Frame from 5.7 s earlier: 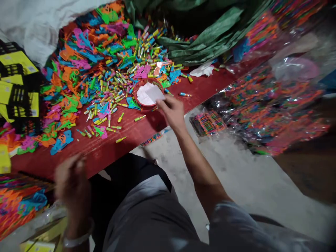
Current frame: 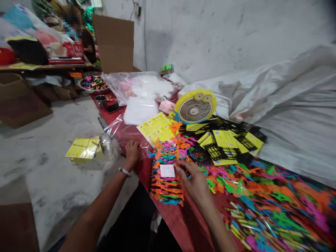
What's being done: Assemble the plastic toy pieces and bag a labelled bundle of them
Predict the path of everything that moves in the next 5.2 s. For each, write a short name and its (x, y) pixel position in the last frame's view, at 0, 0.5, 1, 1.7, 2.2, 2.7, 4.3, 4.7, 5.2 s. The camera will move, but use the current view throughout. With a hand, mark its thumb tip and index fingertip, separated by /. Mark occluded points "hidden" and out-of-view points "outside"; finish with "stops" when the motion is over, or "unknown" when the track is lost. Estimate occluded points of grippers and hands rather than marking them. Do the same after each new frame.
clear plastic bag: (125, 134) (135, 140) (114, 161) (130, 157) (157, 120) (169, 131) (175, 126) (170, 143) (188, 167)
stacked bundle of colourful toy guns: (166, 175) (166, 175) (166, 175) (166, 175) (166, 175) (166, 175) (161, 173) (157, 175) (160, 174)
left hand: (140, 147)/(140, 146) (126, 137)/(125, 141) (120, 167)/(119, 171) (128, 165)/(132, 165) (144, 119)/(137, 126) (155, 138)/(157, 139) (152, 161)/(154, 157) (151, 162)/(156, 160) (152, 160)/(154, 161)
right hand: (179, 166)/(176, 163) (152, 146)/(153, 146) (121, 148)/(129, 151) (142, 160)/(140, 156) (176, 118)/(170, 121) unknown

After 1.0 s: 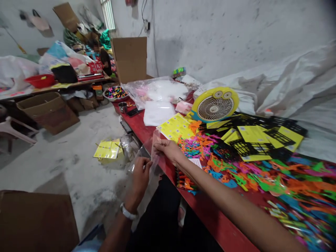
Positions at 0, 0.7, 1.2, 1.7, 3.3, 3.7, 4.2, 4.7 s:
clear plastic bag: (147, 154) (163, 149) (181, 118) (190, 130) (198, 124) (198, 138) (220, 159) (239, 177)
stacked bundle of colourful toy guns: (187, 172) (187, 172) (187, 172) (187, 172) (188, 166) (183, 168) (186, 167) (189, 164)
left hand: (149, 162)/(149, 165) (160, 157)/(163, 158) (169, 118)/(164, 124) (178, 137)/(178, 138) (176, 159)/(177, 155) (175, 159)/(180, 158) (176, 158)/(178, 159) (174, 161)/(175, 161)
right hand: (151, 144)/(157, 147) (170, 153)/(168, 150) (198, 116)/(192, 120) unknown

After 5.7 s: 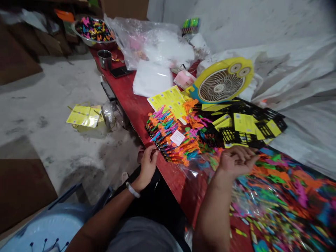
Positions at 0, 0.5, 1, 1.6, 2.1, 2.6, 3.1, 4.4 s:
clear plastic bag: (234, 188) (218, 190) (198, 151) (186, 127) (190, 133) stops
stacked bundle of colourful toy guns: (172, 137) (172, 136) (172, 136) (172, 138) (179, 150) (182, 148) stops
left hand: (158, 153)/(157, 149) (190, 198)/(192, 185) (172, 167)/(182, 159) (153, 116)/(156, 114) (156, 147)/(155, 134) (178, 158)/(178, 156) (174, 154)/(174, 154) (173, 152)/(174, 153)
right hand: (245, 155)/(236, 148) (201, 181)/(208, 170) (218, 144)/(214, 142) (193, 123)/(190, 118) (171, 164)/(173, 156) (181, 167)/(179, 155) (179, 168)/(177, 162) (171, 160)/(171, 163)

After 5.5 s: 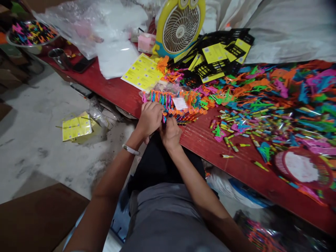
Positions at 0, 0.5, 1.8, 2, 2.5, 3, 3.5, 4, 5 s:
blue and pink toy gun set: hidden hidden (205, 128) (208, 126) (168, 125) (165, 122) (162, 124) (167, 121) (165, 118)
right hand: (161, 122)/(162, 119) (161, 123)/(161, 120) (197, 135)/(203, 136) (197, 135)/(200, 137) (163, 127)/(162, 125) (162, 126)/(161, 125) (162, 128)/(161, 120) (164, 125)/(164, 124) (164, 126)/(162, 123)

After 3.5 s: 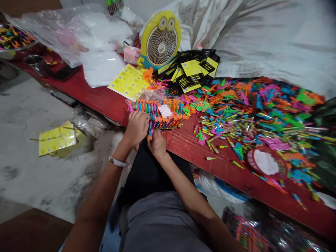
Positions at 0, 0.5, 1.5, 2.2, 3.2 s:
blue and pink toy gun set: (150, 132) (156, 128) (153, 125) stops

